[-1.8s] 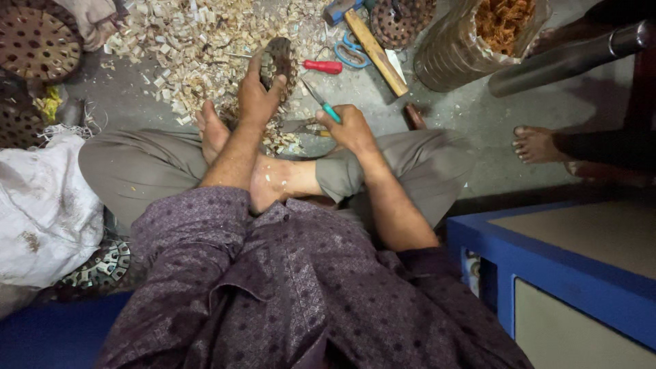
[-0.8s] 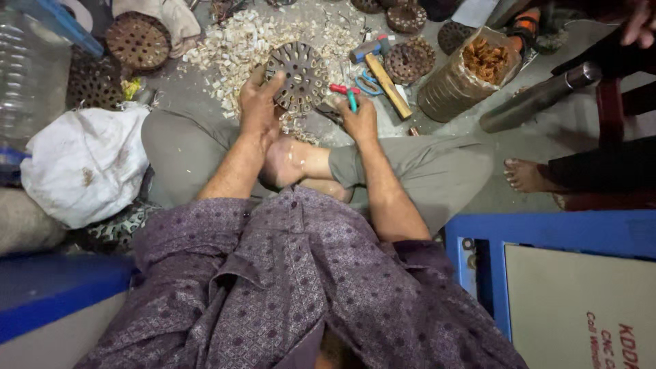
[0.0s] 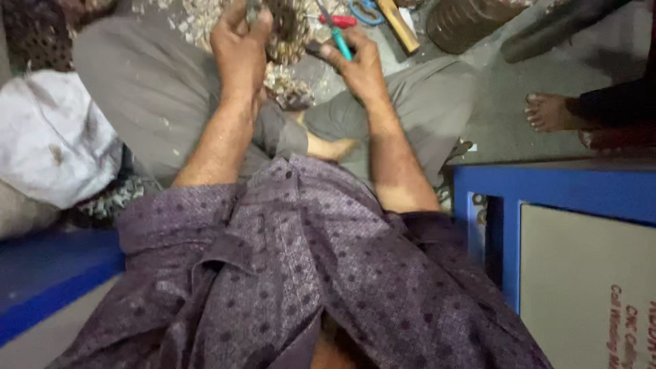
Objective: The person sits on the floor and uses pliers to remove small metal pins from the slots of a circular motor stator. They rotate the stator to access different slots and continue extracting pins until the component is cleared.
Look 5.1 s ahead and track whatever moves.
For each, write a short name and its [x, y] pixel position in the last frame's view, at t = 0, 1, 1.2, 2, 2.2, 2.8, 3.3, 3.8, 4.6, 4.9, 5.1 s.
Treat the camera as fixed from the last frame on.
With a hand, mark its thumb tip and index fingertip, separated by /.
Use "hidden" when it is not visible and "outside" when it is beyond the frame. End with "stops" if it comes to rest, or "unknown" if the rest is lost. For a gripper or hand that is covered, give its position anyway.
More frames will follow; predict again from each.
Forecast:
small round slotted metal stator: [281, 26] [312, 49] [312, 48] [303, 38] [295, 15] [289, 6] [291, 14] [294, 25] stops
teal-handled pliers: [336, 36] [330, 33] [330, 32] [330, 37] [327, 24] [307, 15] [306, 22] [320, 29] [317, 23] stops
left hand: [268, 17]/outside [307, 40]/[312, 37] [307, 41]/[310, 42] [301, 31]/[296, 25] [296, 16]/[290, 2] [292, 14]/outside [291, 24]/outside [297, 25]/[286, 3] [297, 20]/[290, 20] stops
right hand: [325, 53]/[332, 50] [318, 45]/[323, 39] [319, 45]/[324, 40] [326, 49]/[335, 42] [326, 39]/[332, 24] [307, 32]/[319, 21] [299, 31]/[320, 36] [315, 40]/[335, 48] [312, 38]/[328, 33] stops

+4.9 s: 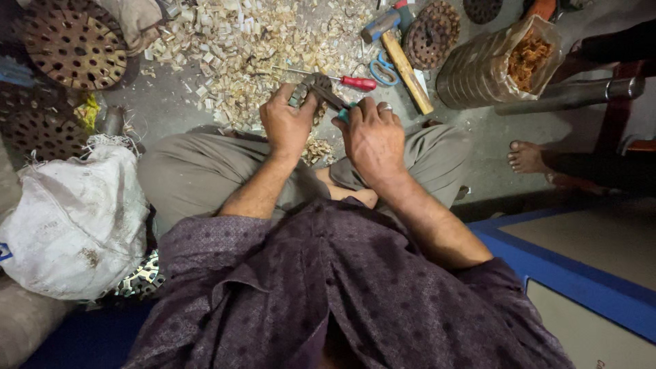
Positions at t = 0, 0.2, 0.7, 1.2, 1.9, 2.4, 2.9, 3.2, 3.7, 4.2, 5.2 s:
teal-handled pliers: [340, 106] [340, 108] [347, 108] [348, 112] [357, 106] [349, 100] [348, 103] [352, 103] [365, 107] [348, 109] [353, 108]
left hand: [313, 94]/[303, 88] [313, 96]/[302, 89] [320, 103]/[311, 86] [328, 101]/[314, 78] [311, 93]/[300, 79] [316, 91]/[306, 81] [319, 93]/[307, 78] [320, 97]/[313, 80] [322, 98]/[307, 82] [321, 98]/[306, 78] [320, 100]/[297, 80]
right hand: [335, 122]/[357, 119] [334, 120]/[357, 118] [337, 117]/[354, 130] [356, 100]/[357, 125] [352, 118]/[355, 124] [344, 120]/[359, 105] [339, 116]/[363, 116] [345, 114]/[365, 119] [356, 121]/[377, 125] [342, 127]/[361, 118] [349, 121]/[370, 124]

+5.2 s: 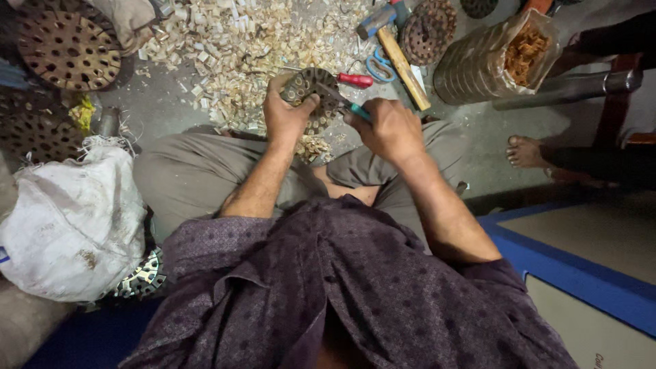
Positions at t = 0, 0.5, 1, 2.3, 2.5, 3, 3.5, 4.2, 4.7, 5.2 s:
left hand: [316, 98]/[293, 78] [321, 104]/[306, 74] [322, 119]/[307, 75] [318, 98]/[308, 76] [323, 106]/[315, 80] [314, 90]/[297, 72] [320, 95]/[304, 75] [327, 112]/[309, 68] [315, 93]/[295, 68] [316, 94]/[303, 76]
right hand: [346, 118]/[366, 121] [333, 123]/[354, 121] [343, 110]/[353, 130] [345, 114]/[366, 118] [352, 101]/[357, 122] [355, 126]/[371, 123] [346, 125]/[362, 119] [348, 109]/[356, 131] [349, 118]/[363, 114] [343, 123]/[362, 111]

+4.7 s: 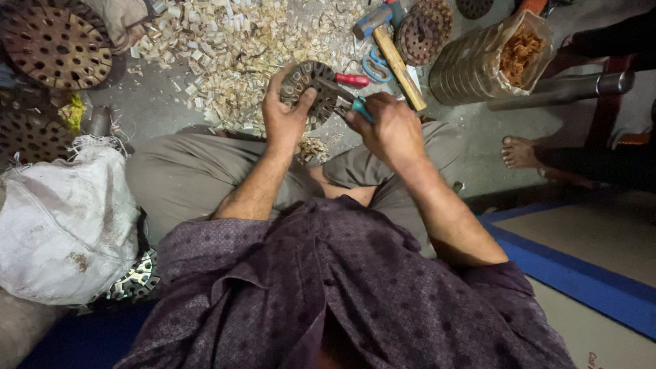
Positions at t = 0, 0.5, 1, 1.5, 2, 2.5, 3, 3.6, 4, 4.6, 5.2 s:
teal-handled pliers: [353, 101] [348, 106] [346, 105] [344, 106] [349, 112] [350, 115] [353, 107] [347, 114] stops
left hand: [314, 92]/[293, 68] [314, 93]/[301, 76] [314, 97]/[300, 76] [314, 96]/[301, 74] [318, 98]/[311, 70] [321, 107]/[319, 75] [319, 104]/[302, 74] [318, 96]/[306, 83] [315, 97]/[298, 77] [317, 102]/[307, 70] [321, 108]/[307, 71]
right hand: [348, 118]/[361, 114] [341, 123]/[361, 111] [341, 121]/[364, 115] [339, 125]/[362, 117] [340, 121]/[361, 138] [337, 112]/[350, 135] [350, 120]/[363, 119] [343, 125]/[336, 124] [342, 128]/[351, 114] [334, 125]/[353, 121] [344, 125]/[352, 137]

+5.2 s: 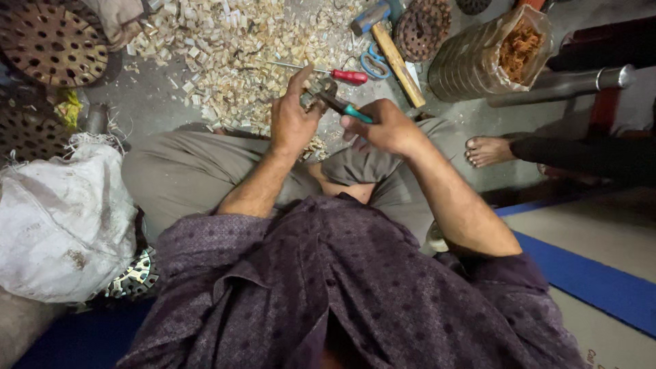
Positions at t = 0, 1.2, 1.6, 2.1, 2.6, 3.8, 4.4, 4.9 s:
left hand: [321, 105]/[306, 68] [322, 98]/[306, 84] [328, 103]/[313, 86] [325, 98]/[314, 76] [319, 96]/[301, 74] [321, 106]/[314, 76] [320, 108]/[316, 79] [320, 101]/[304, 76]
right hand: [344, 122]/[352, 135] [348, 125]/[368, 124] [346, 115]/[359, 137] [364, 92]/[358, 114] [351, 124]/[366, 119] [341, 123]/[364, 117] [335, 116]/[351, 135] [346, 122]/[362, 117]

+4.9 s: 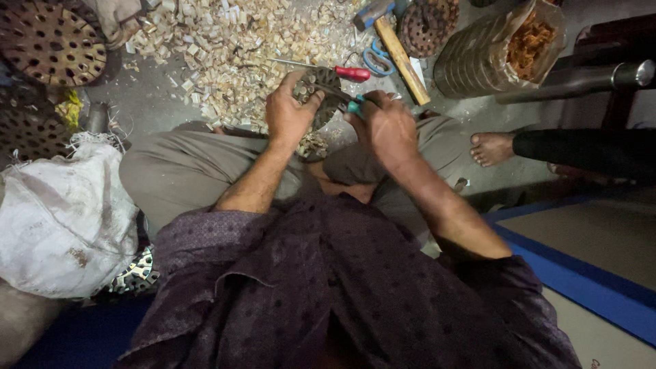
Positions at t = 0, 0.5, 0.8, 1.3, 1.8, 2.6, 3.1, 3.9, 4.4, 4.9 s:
teal-handled pliers: [351, 100] [344, 102] [341, 103] [350, 99] [358, 97] [353, 102] [360, 104] [346, 103] [356, 113] [354, 102]
left hand: [320, 96]/[303, 71] [319, 97]/[305, 74] [321, 94]/[308, 57] [327, 98]/[306, 58] [317, 83]/[307, 72] [327, 98]/[312, 79] [322, 92]/[303, 68] [326, 102]/[318, 69] [327, 95]/[316, 76] [324, 94]/[301, 74]
right hand: [346, 118]/[363, 112] [339, 121]/[361, 111] [337, 119]/[360, 114] [340, 104]/[354, 125] [354, 110]/[369, 112] [345, 107]/[357, 125] [355, 116]/[372, 117] [344, 118]/[364, 117] [356, 105]/[354, 122] [350, 118]/[371, 116]

